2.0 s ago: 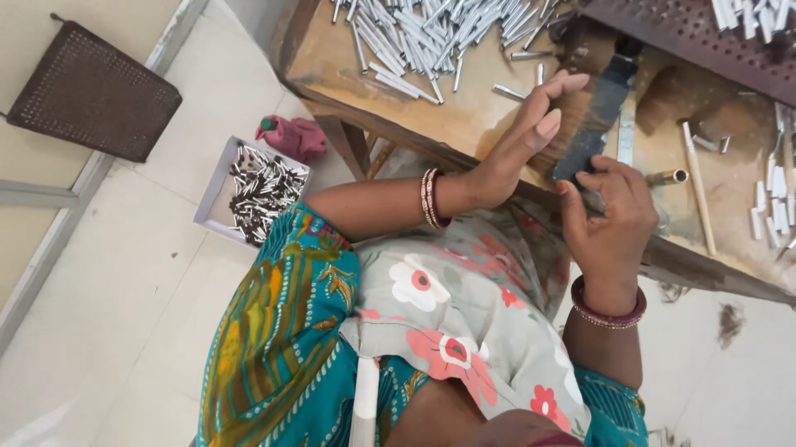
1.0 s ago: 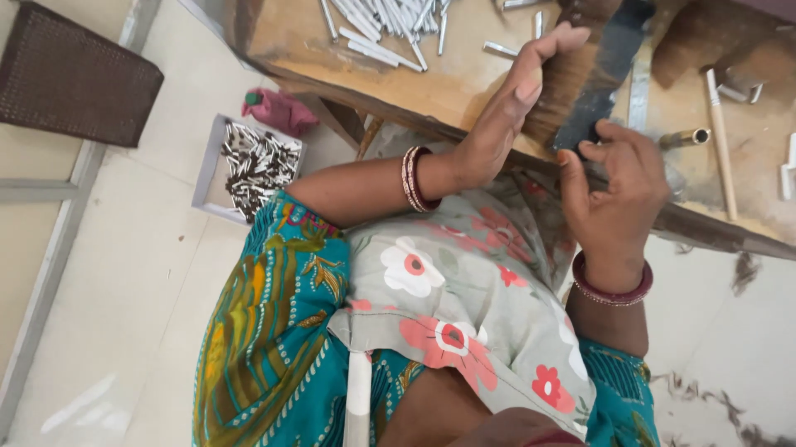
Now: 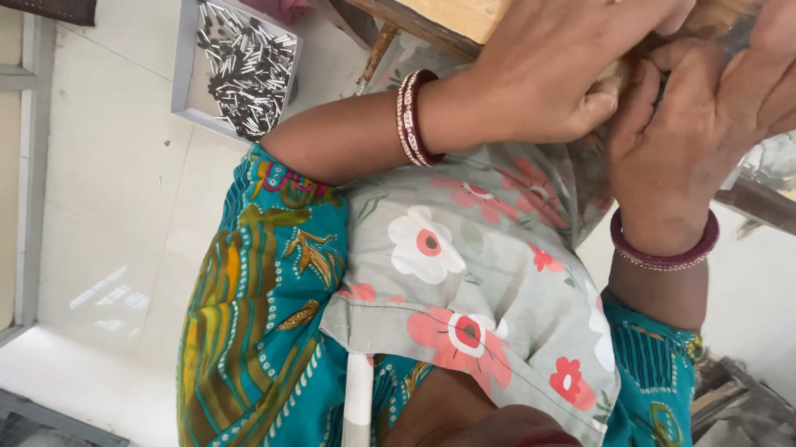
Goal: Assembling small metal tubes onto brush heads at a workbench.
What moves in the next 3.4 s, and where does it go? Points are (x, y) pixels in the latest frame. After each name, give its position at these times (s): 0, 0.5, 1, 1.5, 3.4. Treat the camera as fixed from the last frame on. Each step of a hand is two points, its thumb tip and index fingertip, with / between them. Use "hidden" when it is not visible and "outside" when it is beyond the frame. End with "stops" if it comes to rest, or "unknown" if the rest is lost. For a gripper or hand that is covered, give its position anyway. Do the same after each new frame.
small tuft of brown bristles: hidden (674, 63) (707, 79) (755, 103) hidden
left hand: (616, 71)/(673, 2) (632, 67)/(637, 39) (720, 138)/(714, 112) (717, 124)/(734, 105) unknown
right hand: (655, 103)/(662, 85) (688, 77)/(694, 70) (727, 148)/(755, 143) outside outside

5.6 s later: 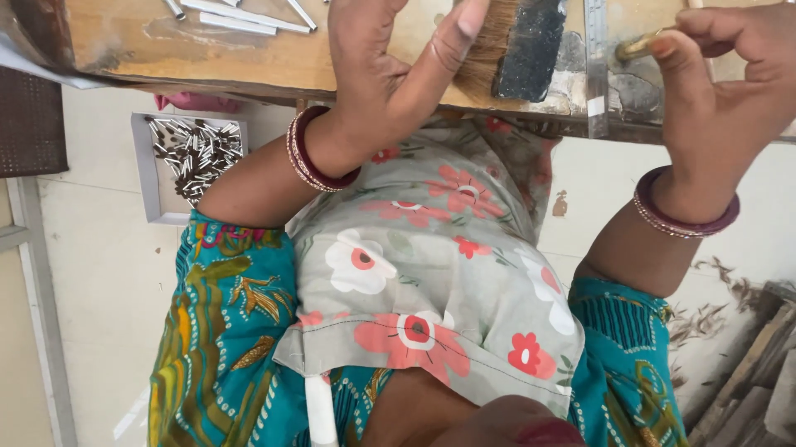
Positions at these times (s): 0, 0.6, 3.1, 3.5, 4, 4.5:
brass cylindrical cup: (639, 47) (652, 26) stops
small tuft of brown bristles: hidden (689, 82) hidden hidden (592, 93) hidden
small silver metal tube: hidden hidden hidden (575, 108) (561, 90) (558, 101)
left hand: (474, 7)/outside (629, 83)/(633, 43) unknown
right hand: (655, 61)/(680, 43) (744, 99)/(717, 98) (709, 106)/(708, 94) (628, 85)/(645, 68) (619, 104)/(619, 85) (568, 111)/(600, 93)

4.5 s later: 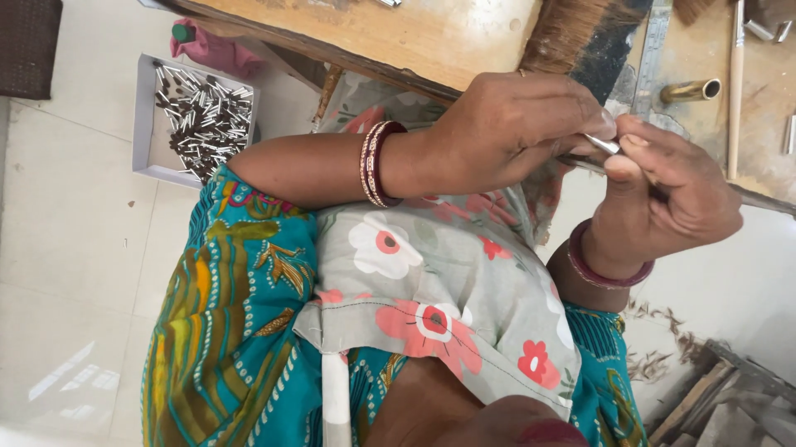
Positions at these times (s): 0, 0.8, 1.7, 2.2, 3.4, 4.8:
metal-tipped wooden stick: (735, 93) (735, 93) (735, 93) (738, 72) (622, 130) (709, 76)
small silver metal tube: (602, 144) (601, 149) (610, 109) (577, 74) (585, 43) (585, 156)
left hand: (580, 143)/(601, 121) (583, 158)/(600, 131) (558, 93)/(580, 77) (575, 85)/(566, 73) (581, 61)/(567, 64) (587, 104)/(582, 117)
right hand: (609, 155)/(634, 143) (576, 246)/(659, 137) (605, 142)/(622, 134) (730, 105)/(749, 110) (643, 145)/(653, 151) (569, 179)/(595, 164)

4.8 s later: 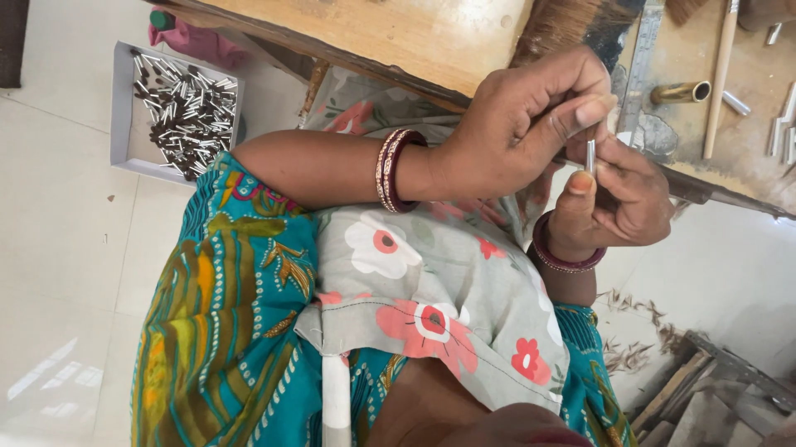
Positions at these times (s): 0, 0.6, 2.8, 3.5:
small tuft of brown bristles: (595, 130) (665, 151) hidden hidden
small silver metal tube: (591, 158) (639, 167) hidden hidden
small tuft of brown bristles: hidden hidden (549, 64) (634, 105)
left hand: (599, 108)/(592, 119) (618, 189)/(617, 173) (521, 84)/(554, 25) (542, 99)/(542, 59)
right hand: (573, 180)/(598, 165) (612, 205)/(644, 197) (559, 114)/(564, 93) (629, 118)/(647, 113)

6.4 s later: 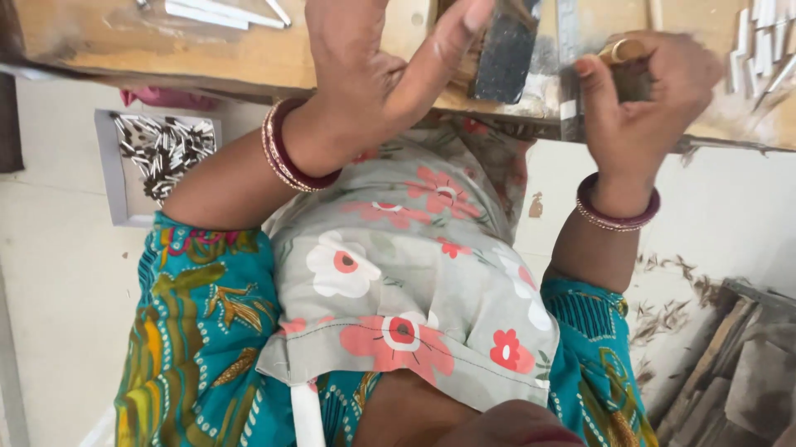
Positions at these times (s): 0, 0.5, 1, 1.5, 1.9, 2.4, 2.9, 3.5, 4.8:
brass cylindrical cup: (619, 52) (630, 73) (627, 66) (615, 66) (622, 64) (595, 67) (600, 43) stops
right hand: (586, 59)/(628, 55) (582, 64)/(614, 55) (571, 68)/(609, 70) (578, 75)/(616, 74) (577, 77)/(619, 79) (618, 69)/(627, 57) (688, 118)/(670, 111) (622, 138)/(631, 108) (664, 126)/(665, 109)

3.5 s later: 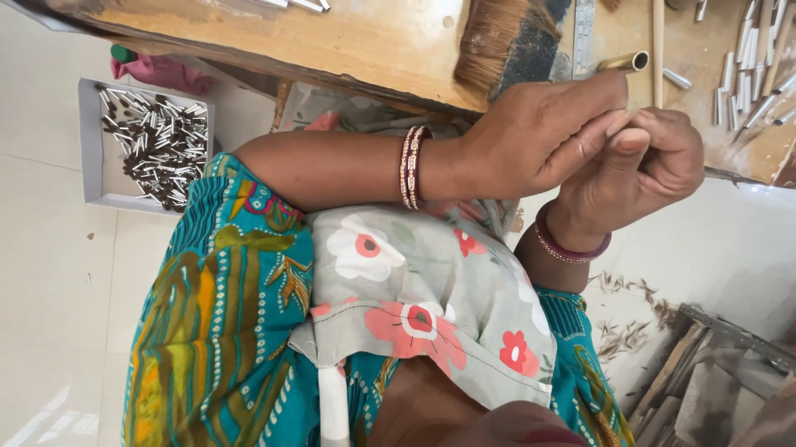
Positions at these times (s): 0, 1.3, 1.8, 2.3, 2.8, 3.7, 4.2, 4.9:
small silver metal tube: hidden hidden hidden hidden hidden (567, 107) (558, 115) (548, 115)
left hand: (610, 126)/(611, 110) outside unknown
right hand: (641, 153)/(648, 127) (684, 145)/(679, 132) (666, 128)/(663, 122) (656, 122)/(656, 117) (643, 130)/(639, 124) (609, 128)/(609, 113) (566, 133)/(587, 123) (582, 151)/(619, 114)

